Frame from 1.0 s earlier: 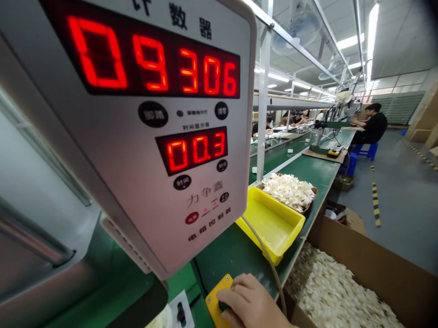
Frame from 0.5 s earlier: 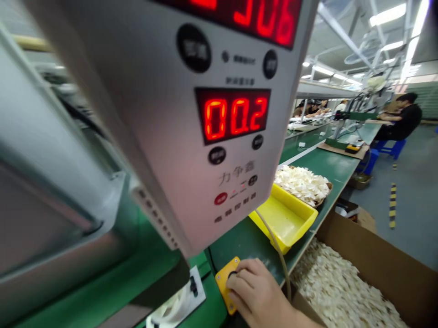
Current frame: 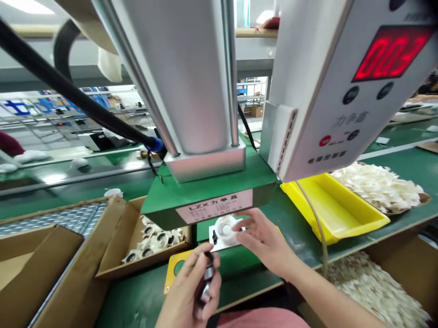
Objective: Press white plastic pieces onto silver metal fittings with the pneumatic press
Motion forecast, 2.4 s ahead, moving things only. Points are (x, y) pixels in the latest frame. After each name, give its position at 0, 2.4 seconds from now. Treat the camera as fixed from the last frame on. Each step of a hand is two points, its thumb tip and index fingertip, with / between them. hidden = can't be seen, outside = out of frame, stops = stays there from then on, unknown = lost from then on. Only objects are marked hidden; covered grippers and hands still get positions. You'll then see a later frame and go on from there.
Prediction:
silver metal fitting: (207, 278) (213, 288)
left hand: (211, 253)/(213, 245) (215, 249)/(219, 259)
right hand: (240, 236)/(238, 214) (237, 229)/(235, 228)

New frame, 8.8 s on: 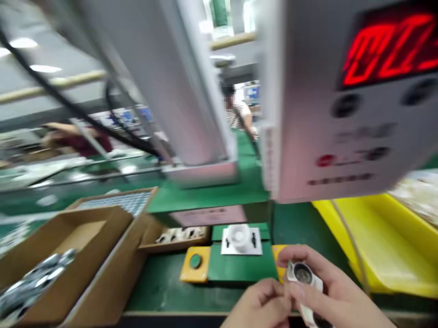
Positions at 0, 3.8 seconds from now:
yellow plastic tray: (385, 242) outside
right hand: (293, 282)/(281, 259) outside

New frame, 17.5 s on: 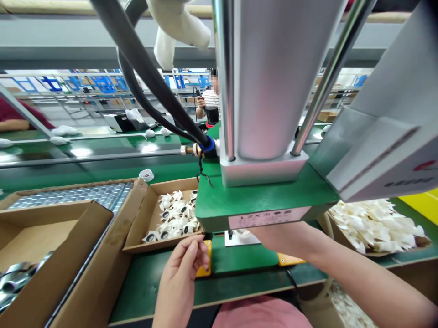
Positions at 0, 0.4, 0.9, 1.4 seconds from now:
left hand: (196, 243)/(201, 239) (199, 246)/(204, 242) (199, 265)/(199, 253) (199, 269)/(198, 256)
right hand: (256, 219)/(236, 213) (253, 221)/(234, 210) (288, 237)/(275, 226) (300, 258)/(285, 242)

